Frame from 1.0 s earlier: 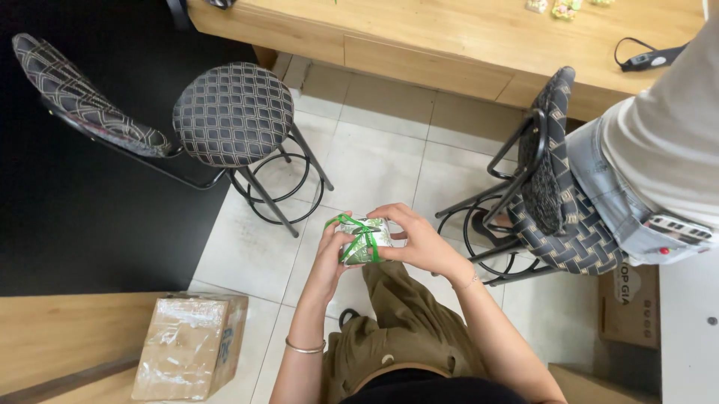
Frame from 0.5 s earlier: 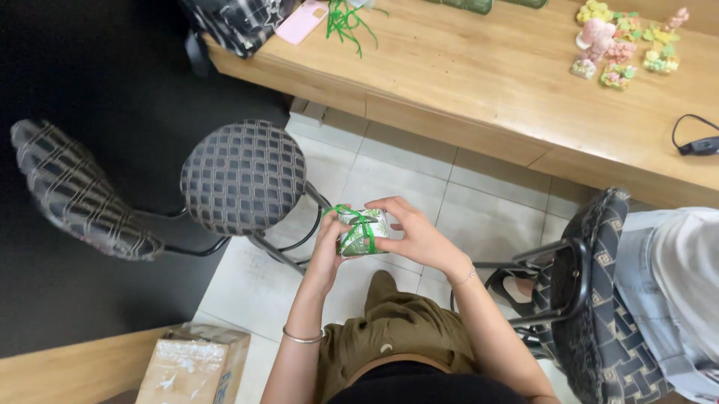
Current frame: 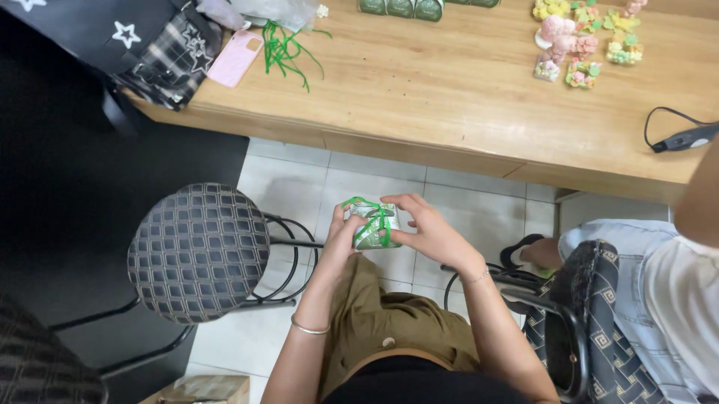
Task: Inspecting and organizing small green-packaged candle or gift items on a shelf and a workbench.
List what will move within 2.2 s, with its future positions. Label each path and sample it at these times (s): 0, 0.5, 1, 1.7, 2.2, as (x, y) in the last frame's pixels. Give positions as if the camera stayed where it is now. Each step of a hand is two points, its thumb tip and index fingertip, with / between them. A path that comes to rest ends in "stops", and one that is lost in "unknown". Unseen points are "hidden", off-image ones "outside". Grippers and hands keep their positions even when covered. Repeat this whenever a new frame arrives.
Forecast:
small green gift box with ribbon: (374, 224) (390, 101) (431, 60) (475, 3) (454, 15)
left hand: (362, 218)/(359, 203) (386, 100)/(384, 86) (422, 62)/(417, 53) (389, 65)/(385, 57) (391, 53)/(390, 50)
right hand: (386, 236)/(381, 201) (408, 90)/(408, 75) (445, 49)/(445, 40) (487, 3)/outside (464, 10)/(463, 2)

